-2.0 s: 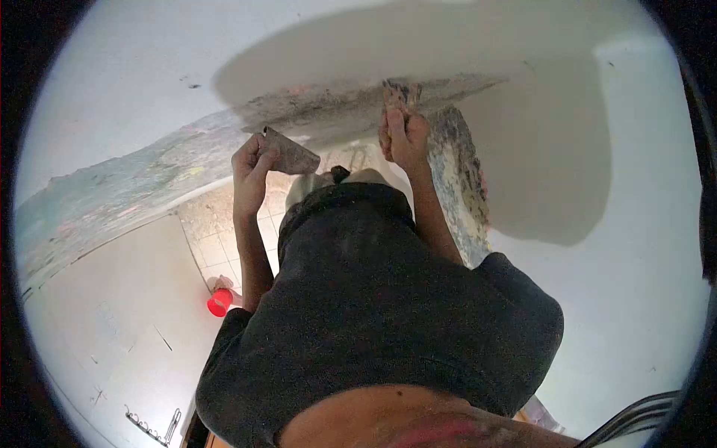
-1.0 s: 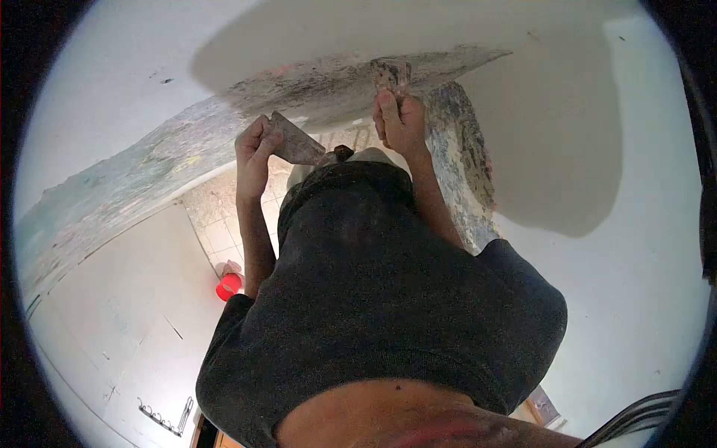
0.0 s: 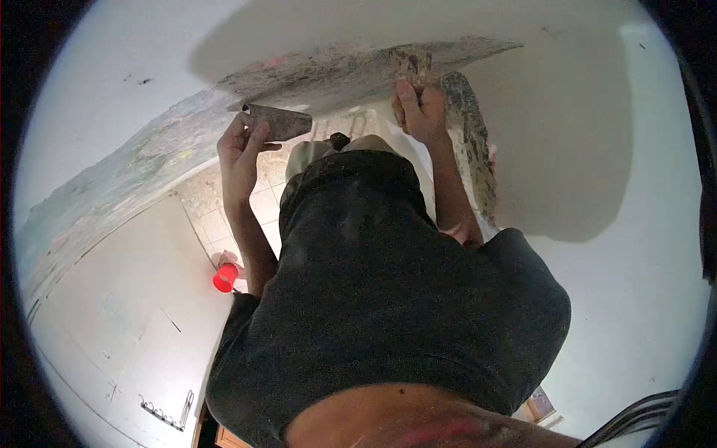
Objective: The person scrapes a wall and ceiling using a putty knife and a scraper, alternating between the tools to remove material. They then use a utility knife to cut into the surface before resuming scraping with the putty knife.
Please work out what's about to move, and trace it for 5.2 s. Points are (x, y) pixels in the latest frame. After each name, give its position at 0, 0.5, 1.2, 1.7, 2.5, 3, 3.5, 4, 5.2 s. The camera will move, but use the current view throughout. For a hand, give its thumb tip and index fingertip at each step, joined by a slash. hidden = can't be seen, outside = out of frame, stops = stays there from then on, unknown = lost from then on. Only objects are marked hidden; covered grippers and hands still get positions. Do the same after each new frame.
yellow-handled putty knife: (411, 81) (405, 82) (411, 79) (417, 80) (410, 59) (417, 86) (404, 84) (399, 83) (393, 86)
wide metal scraper blade: (279, 123) (292, 120) (311, 119) (306, 120) (298, 118) (301, 114) (303, 114) (305, 113) (294, 121)
left hand: (264, 123)/(265, 127) (277, 119)/(280, 119) (296, 117)/(298, 121) (289, 117)/(292, 118) (287, 113)/(286, 118) (281, 102)/(276, 117) (282, 108)/(279, 114) (284, 104)/(282, 112) (278, 110)/(277, 119)
right hand: (400, 84)/(397, 105) (396, 86)/(389, 108) (400, 83)/(397, 101) (408, 82)/(402, 102) (400, 48)/(393, 82) (402, 83)/(395, 111) (395, 82)/(389, 105) (391, 80)/(385, 110) (380, 83)/(376, 106)

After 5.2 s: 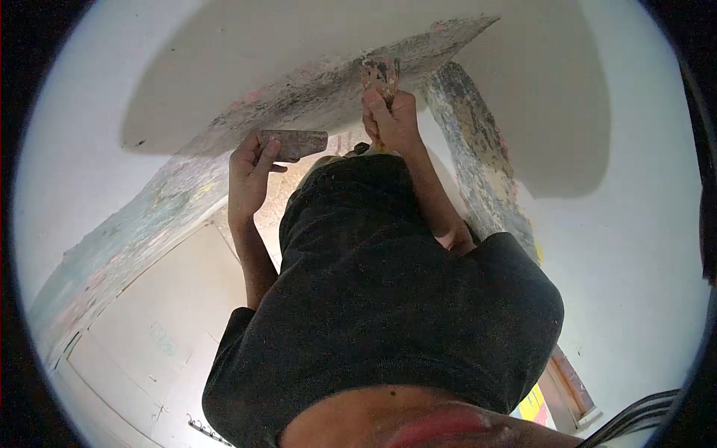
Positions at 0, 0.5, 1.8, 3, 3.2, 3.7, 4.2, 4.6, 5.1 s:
yellow-handled putty knife: (381, 91) (377, 92) (395, 93) (381, 93) (380, 99) (379, 95) (352, 150) (362, 150) (387, 106)
wide metal scraper blade: (294, 143) (296, 142) (304, 157) (294, 156) (298, 152) (304, 162) (310, 152) (322, 144) (332, 133)
left hand: (275, 137)/(277, 145) (275, 135)/(277, 142) (288, 152)/(291, 157) (281, 153)/(285, 150) (285, 148)/(289, 145) (290, 157)/(291, 162) (316, 157)/(291, 166) (333, 145)/(301, 152) (323, 121)/(310, 106)
right hand: (367, 90)/(369, 114) (364, 93)/(367, 117) (399, 79)/(386, 105) (366, 93)/(370, 115) (374, 91)/(374, 120) (367, 96)/(365, 119) (341, 169)/(352, 159) (355, 174)/(377, 174) (438, 111)/(427, 97)

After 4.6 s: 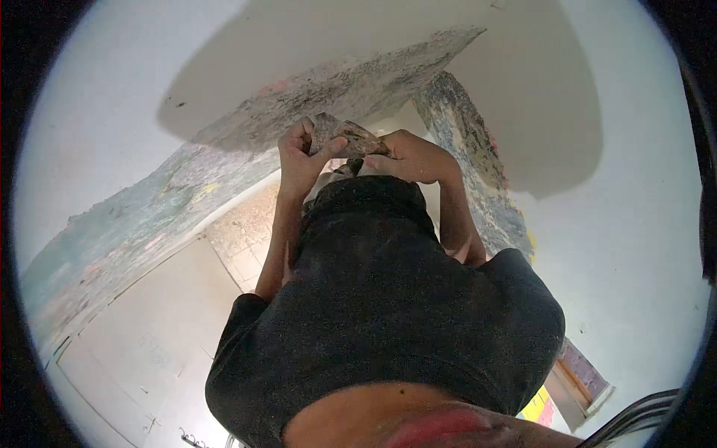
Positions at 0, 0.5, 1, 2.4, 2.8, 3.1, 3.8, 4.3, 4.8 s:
yellow-handled putty knife: (370, 142) (393, 103) (417, 106) (470, 71) (464, 68) (443, 63) (454, 79) (435, 66) (451, 78)
wide metal scraper blade: (334, 137) (342, 128) (375, 158) (304, 163) (290, 166) (283, 167) (293, 169) stops
left hand: (343, 138)/(314, 144) (335, 117)/(322, 104) (374, 134)/(371, 129) (292, 154)/(291, 140) (278, 159)/(275, 143) (270, 161)/(268, 142) (282, 168)/(278, 149) stops
right hand: (365, 161)/(382, 165) (437, 106)/(427, 95) (482, 143)/(449, 118) (522, 100)/(519, 95) (518, 110)/(510, 105) (527, 134)/(518, 124) (481, 117)/(491, 116) (437, 62)/(475, 57) (458, 50)/(462, 60)

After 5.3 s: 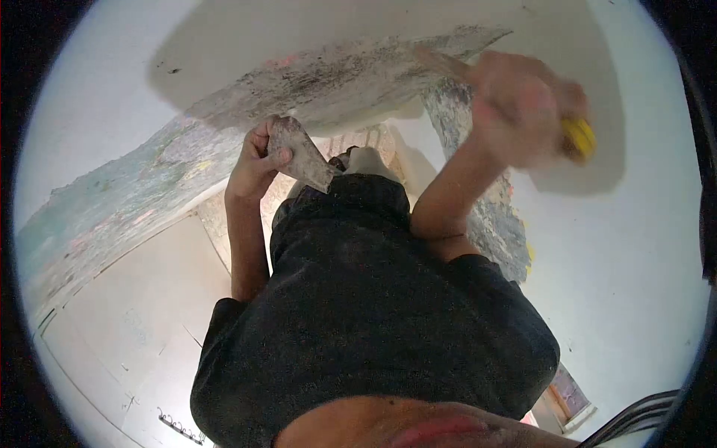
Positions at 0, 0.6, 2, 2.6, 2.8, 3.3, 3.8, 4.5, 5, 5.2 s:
yellow-handled putty knife: (484, 82) (473, 78) (450, 47) (435, 64) (404, 44) (470, 72) (445, 71) (497, 75) (479, 63) (468, 59)
wide metal scraper blade: (300, 155) (297, 158) (279, 153) (278, 160) (274, 158) (281, 154) (289, 159) (287, 160) (291, 158) (288, 154)
left hand: (288, 153)/(286, 131) (286, 155)/(283, 135) (265, 153)/(268, 127) (265, 157)/(264, 133) (262, 159)/(262, 136) (269, 153)/(268, 131) (281, 157)/(276, 139) (276, 158)/(271, 139) (279, 160)/(275, 139) (280, 153)/(276, 134)
right hand: (470, 77)/(504, 70) (487, 84)/(507, 83) (489, 26)/(501, 30) (382, 52)/(394, 49) (373, 46)/(389, 36) (532, 65)/(524, 81) (508, 73)/(495, 86) (565, 97)/(550, 107) (547, 83)/(536, 96) (538, 65)/(518, 84)

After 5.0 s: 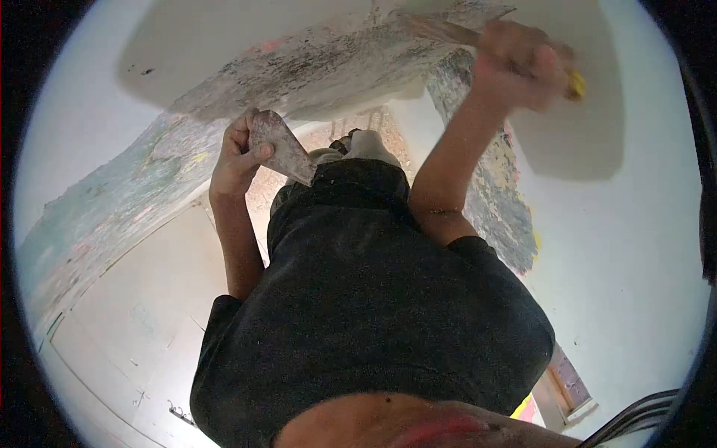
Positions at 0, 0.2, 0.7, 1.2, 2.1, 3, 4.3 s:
yellow-handled putty knife: (479, 40) (466, 35) (475, 26) (467, 22) (438, 23) (420, 66) (397, 16)
wide metal scraper blade: (281, 148) (278, 143) (281, 147) (286, 155) (283, 147) (271, 156) (268, 162)
left hand: (269, 150)/(265, 128) (269, 144)/(265, 124) (271, 147)/(263, 127) (276, 156)/(264, 138) (271, 148)/(269, 121) (260, 157)/(254, 134) (265, 166)/(239, 160)
right hand: (555, 62)/(542, 77) (544, 43)/(523, 63) (557, 49)/(550, 64) (550, 53)/(537, 63) (554, 119)/(578, 101) (362, 52)/(385, 39) (412, 66)/(460, 22)

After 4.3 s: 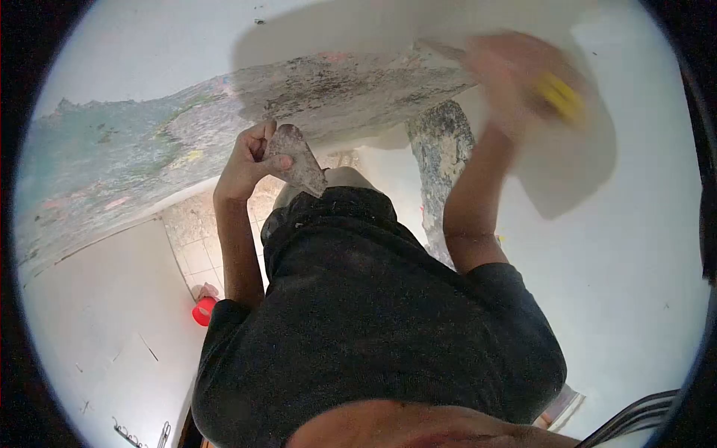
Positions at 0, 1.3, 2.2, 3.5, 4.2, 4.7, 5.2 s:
yellow-handled putty knife: (499, 72) (425, 78) (472, 115) (395, 138) (407, 128) (380, 105) (375, 110)
wide metal scraper blade: (295, 160) (286, 165) (286, 162) (358, 104) (342, 112) (289, 125) (275, 130)
left hand: (292, 163)/(266, 153) (284, 168)/(260, 153) (284, 161)/(267, 146) (370, 101)/(363, 93) (348, 104)/(335, 99) (298, 115)/(282, 119) (282, 121)/(268, 127)
right hand: (500, 96)/(523, 83) (391, 71)/(410, 80) (427, 80)/(448, 98) (377, 181)/(388, 143) (396, 143)/(411, 113) (369, 108)/(394, 86) (369, 102)/(397, 89)

